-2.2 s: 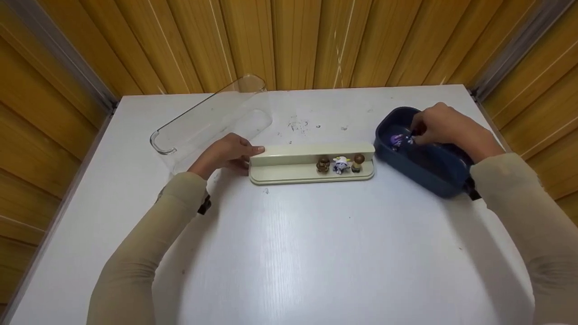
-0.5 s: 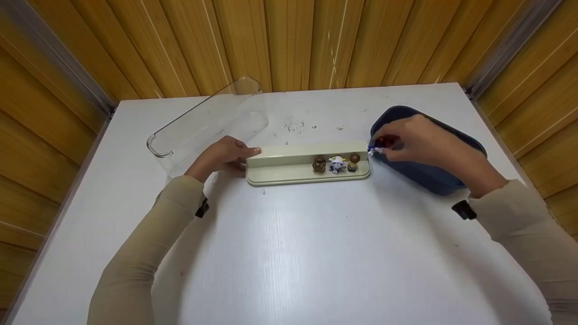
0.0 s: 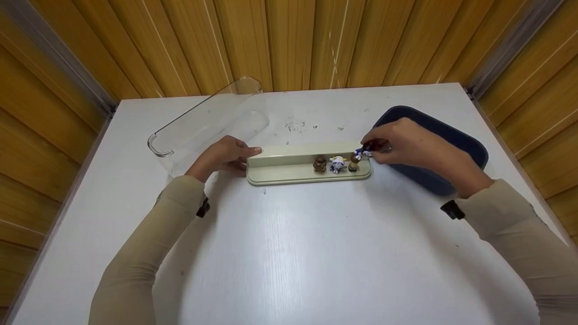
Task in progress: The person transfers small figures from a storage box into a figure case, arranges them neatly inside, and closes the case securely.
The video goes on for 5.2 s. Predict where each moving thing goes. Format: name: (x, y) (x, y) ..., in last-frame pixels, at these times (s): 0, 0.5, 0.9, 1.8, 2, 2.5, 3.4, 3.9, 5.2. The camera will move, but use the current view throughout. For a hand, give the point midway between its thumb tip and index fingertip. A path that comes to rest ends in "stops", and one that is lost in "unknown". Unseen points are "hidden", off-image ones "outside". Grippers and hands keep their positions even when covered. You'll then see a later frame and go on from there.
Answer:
black and white figure with red bow: (366, 151) (357, 152) (352, 153) (340, 155) (334, 157) (325, 160) (309, 159) (298, 160) (297, 167)
right hand: (374, 153) (365, 156) (361, 157) (345, 159) (341, 160) (332, 164) (314, 164) (301, 167) (301, 170)

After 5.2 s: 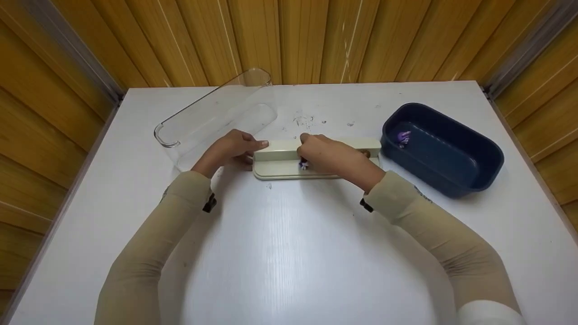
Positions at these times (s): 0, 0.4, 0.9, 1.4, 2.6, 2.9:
right hand: (309, 165) (313, 161) (313, 161) (313, 159) (316, 160) (317, 150)

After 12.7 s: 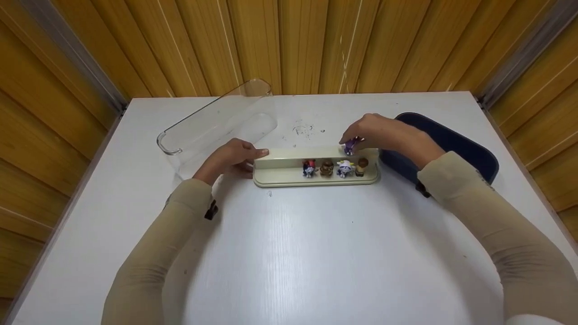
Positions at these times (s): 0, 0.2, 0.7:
small purple figure: (350, 146) (344, 148) (338, 148)
right hand: (354, 152) (349, 153) (341, 153)

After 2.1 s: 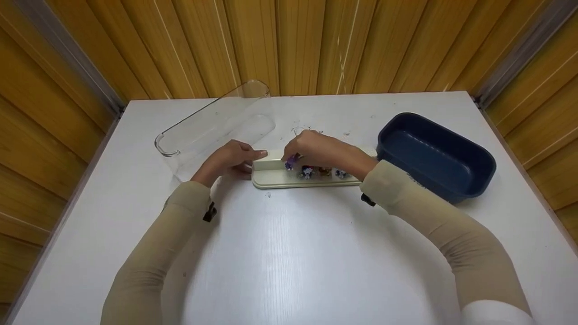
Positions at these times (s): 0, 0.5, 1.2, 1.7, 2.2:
small purple figure: (292, 162) (286, 170) hidden hidden (284, 173)
right hand: (294, 167) (289, 174) (285, 172) (280, 171) (325, 141)

